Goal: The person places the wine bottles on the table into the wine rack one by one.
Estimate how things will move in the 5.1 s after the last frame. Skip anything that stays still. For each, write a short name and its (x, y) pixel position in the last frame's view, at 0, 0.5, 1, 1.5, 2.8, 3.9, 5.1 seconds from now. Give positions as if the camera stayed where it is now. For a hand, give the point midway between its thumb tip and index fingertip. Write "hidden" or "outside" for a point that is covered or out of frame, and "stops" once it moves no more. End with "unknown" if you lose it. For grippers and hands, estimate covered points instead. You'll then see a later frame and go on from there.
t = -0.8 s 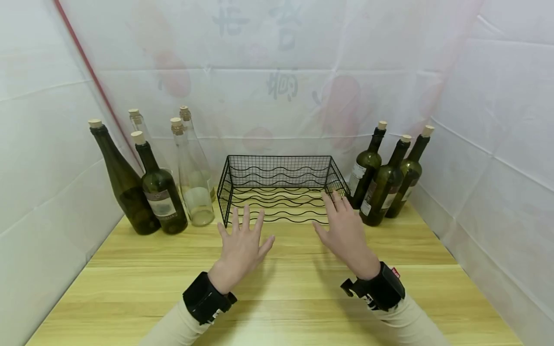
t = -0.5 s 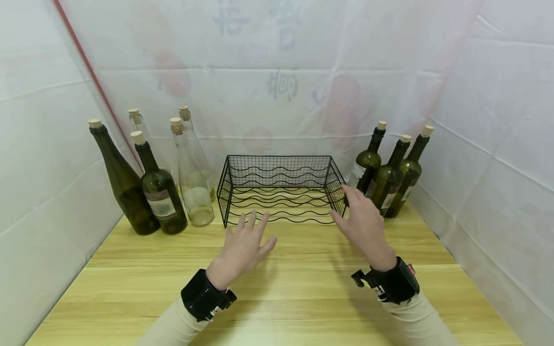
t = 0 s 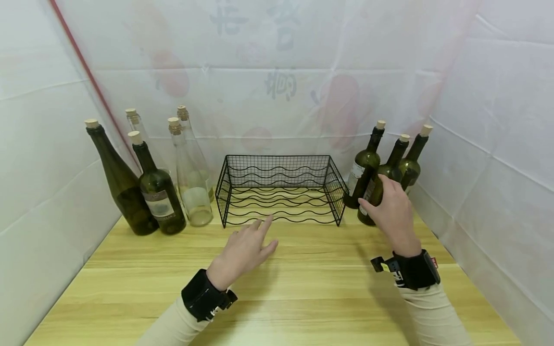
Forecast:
dark green corked wine bottle with label: (383, 184) (383, 184) (383, 183) (383, 184) (376, 194) (336, 207) (314, 230)
left hand: (278, 230) (281, 234) (282, 234) (281, 234) (280, 233) (280, 236) (289, 244)
right hand: (377, 188) (397, 185) (395, 186) (392, 186) (387, 191) (340, 205) (316, 235)

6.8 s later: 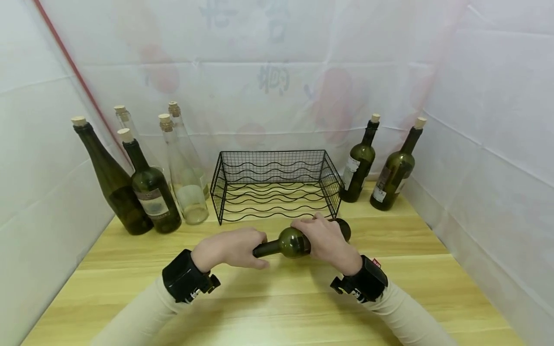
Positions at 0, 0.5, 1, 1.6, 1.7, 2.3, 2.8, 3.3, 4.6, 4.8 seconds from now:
dark green corked wine bottle with label: (303, 240) (302, 242) (302, 245) (296, 235) (295, 234) (288, 222) (292, 211) (299, 204) (311, 199) (313, 199)
left hand: (266, 263) (277, 264) (280, 270) (278, 265) (278, 263) (275, 249) (283, 237) (294, 233) (320, 226) (324, 221)
right hand: (304, 243) (303, 242) (300, 246) (298, 234) (300, 233) (314, 223) (315, 223) (316, 223) (321, 223) (321, 223)

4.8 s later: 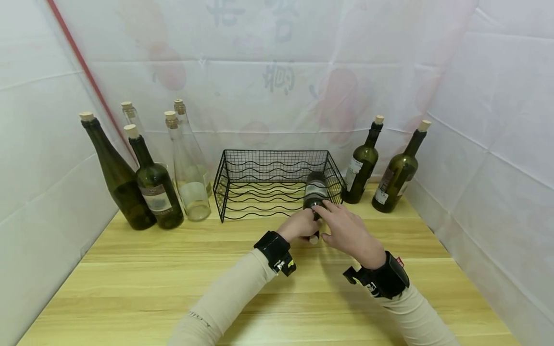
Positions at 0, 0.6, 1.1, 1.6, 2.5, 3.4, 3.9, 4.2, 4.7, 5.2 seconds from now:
left hand: (326, 222) (334, 222) (337, 224) (339, 230) (338, 229) (335, 224) (334, 224) (329, 228) (315, 241) (301, 252)
right hand: (323, 223) (325, 222) (333, 219) (349, 220) (353, 219) (352, 218) (359, 212) (370, 206) (392, 197) (407, 192)

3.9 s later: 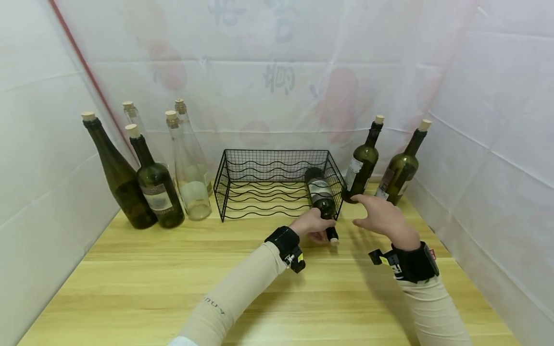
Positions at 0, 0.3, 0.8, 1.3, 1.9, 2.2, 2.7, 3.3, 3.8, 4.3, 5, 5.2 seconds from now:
dark green corked wine bottle with label: (402, 170) (402, 170) (402, 170) (402, 170) (401, 170) (401, 171) (400, 174) (395, 181) (385, 187) (365, 190) (343, 202) (336, 207)
left hand: (334, 223) (329, 227) (314, 241) (301, 251) (294, 257) (291, 257) (289, 254) (289, 255) (289, 253) (286, 252) (280, 243) (277, 241)
right hand: (359, 212) (370, 206) (392, 197) (407, 192) (402, 190) (403, 185) (401, 183) (393, 189) (384, 198) (373, 198) (354, 203) (349, 207)

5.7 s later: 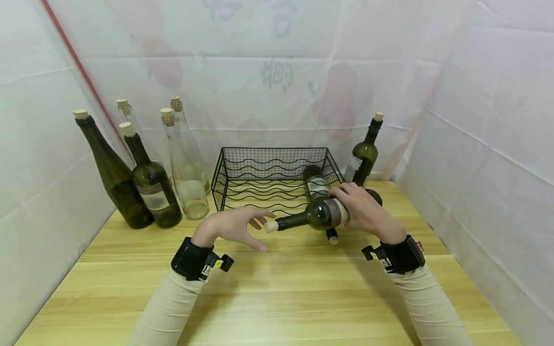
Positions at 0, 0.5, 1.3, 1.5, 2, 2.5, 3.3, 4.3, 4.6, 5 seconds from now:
dark green corked wine bottle with label: (327, 213) (321, 218) (313, 224) (311, 225) (306, 228) (304, 228) (288, 227) (264, 219) (264, 214) (270, 208)
left hand: (273, 234) (277, 236) (279, 240) (279, 243) (277, 248) (272, 248) (255, 244) (229, 242) (233, 240) (243, 236)
right hand: (341, 211) (334, 216) (327, 224) (325, 225) (321, 226) (319, 227) (314, 223) (334, 208) (336, 206) (338, 206)

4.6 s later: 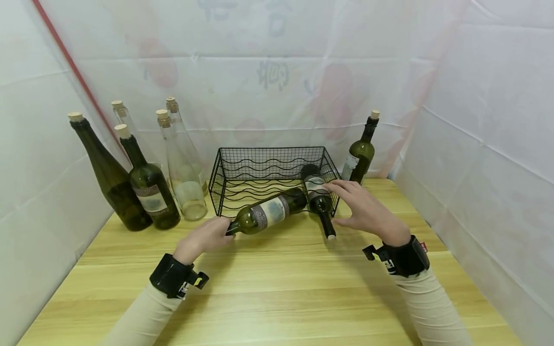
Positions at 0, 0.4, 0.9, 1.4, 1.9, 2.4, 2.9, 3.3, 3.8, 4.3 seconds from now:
dark green corked wine bottle with label: (262, 214) (268, 207) (273, 203) (278, 201) (282, 204) (287, 205) (289, 202) (289, 200) stops
left hand: (231, 241) (242, 236) (255, 231) (268, 233) (278, 241) (288, 244) (294, 237) (297, 230) (297, 229) (302, 228)
right hand: (334, 205) (335, 205) (336, 203) (336, 204) (335, 204) (334, 204) (334, 204) (340, 209) (341, 221) (341, 221)

